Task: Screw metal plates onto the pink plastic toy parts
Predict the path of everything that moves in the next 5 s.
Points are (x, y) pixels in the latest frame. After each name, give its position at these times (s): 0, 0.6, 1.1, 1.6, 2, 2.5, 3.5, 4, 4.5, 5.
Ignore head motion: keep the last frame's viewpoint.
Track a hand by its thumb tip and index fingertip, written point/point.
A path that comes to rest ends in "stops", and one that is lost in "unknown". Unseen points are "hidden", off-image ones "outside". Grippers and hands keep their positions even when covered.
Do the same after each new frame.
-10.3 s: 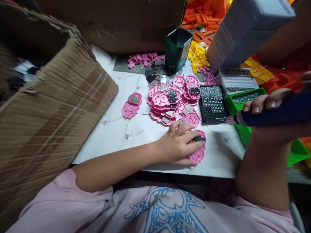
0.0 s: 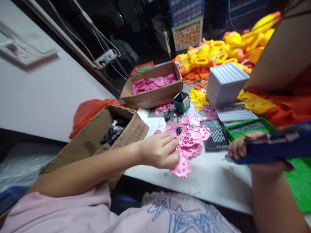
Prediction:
blue electric screwdriver: (277, 148) (298, 140) (286, 145) (280, 135) (277, 135) (263, 136) hidden hidden (271, 139) (269, 139)
pink plastic toy part: (180, 166) (218, 206) (214, 198) (211, 191) (209, 188) (207, 184) (176, 168) stops
pink plastic toy part: (199, 134) (228, 172) (229, 172) (230, 173) (228, 169) (227, 167) stops
pink plastic toy part: hidden hidden hidden hidden hidden hidden (211, 182) (217, 182) (204, 176) (219, 195)
pink plastic toy part: hidden hidden hidden hidden hidden hidden (208, 171) (213, 168) (202, 168) (201, 169)
left hand: (176, 151)/(171, 154) (210, 185)/(208, 190) (209, 185)/(210, 187) (206, 184)/(206, 183) (203, 182)/(204, 181) (201, 182)/(203, 181) (176, 180)/(173, 165) (221, 195)/(214, 166) (195, 178)/(202, 168) (215, 205)/(218, 187)
right hand: (286, 166)/(250, 139) (286, 162)/(250, 136) (289, 164)/(253, 136) (268, 145)/(251, 126) (266, 144)/(253, 131) (261, 145)/(246, 136) unknown

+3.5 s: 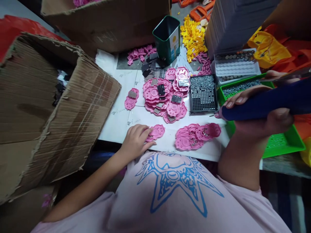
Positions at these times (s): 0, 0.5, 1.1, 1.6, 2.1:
blue electric screwdriver: hidden hidden (288, 100) (285, 101) (297, 99)
pink plastic toy part: (189, 142) (194, 141) (182, 138) (193, 151) (194, 150)
pink plastic toy part: (187, 133) (193, 130) (182, 130) stops
left hand: (155, 142)/(152, 130) (195, 151)/(194, 129) (173, 140)/(182, 131) (188, 160)/(194, 146) (190, 165)/(194, 144)

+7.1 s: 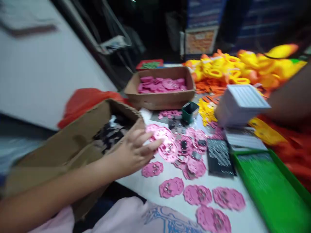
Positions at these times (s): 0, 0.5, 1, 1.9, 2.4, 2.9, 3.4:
pink plastic toy part: (156, 135) (160, 163) (186, 176) (172, 165) (169, 165) (145, 175) (149, 189)
bunch of pink toy parts: (167, 146) (169, 175) (204, 201) (191, 183) (200, 182) (200, 182) (192, 181)
left hand: (153, 154)/(156, 152) (154, 187)/(152, 188) (183, 199)/(189, 201) (173, 166)/(178, 162) (168, 165)/(174, 168) (145, 179)/(143, 170) (145, 189)/(149, 182)

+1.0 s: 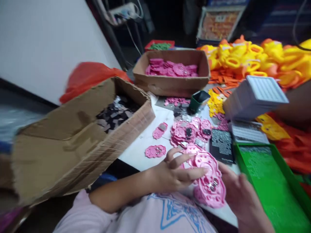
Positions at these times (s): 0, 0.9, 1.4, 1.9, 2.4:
pink plastic toy part: (193, 159) (180, 148) (177, 147) (151, 154) (154, 166)
bunch of pink toy parts: (210, 180) (195, 166) (204, 166) (205, 165) (197, 164)
left hand: (189, 177)/(195, 179) (181, 148)/(186, 145) (176, 146)/(182, 150) (151, 157)/(149, 149) (150, 166)/(153, 161)
right hand: (233, 172)/(207, 162) (194, 163)/(194, 157) (204, 162)/(205, 156) (205, 164)/(205, 159) (201, 163)/(200, 161)

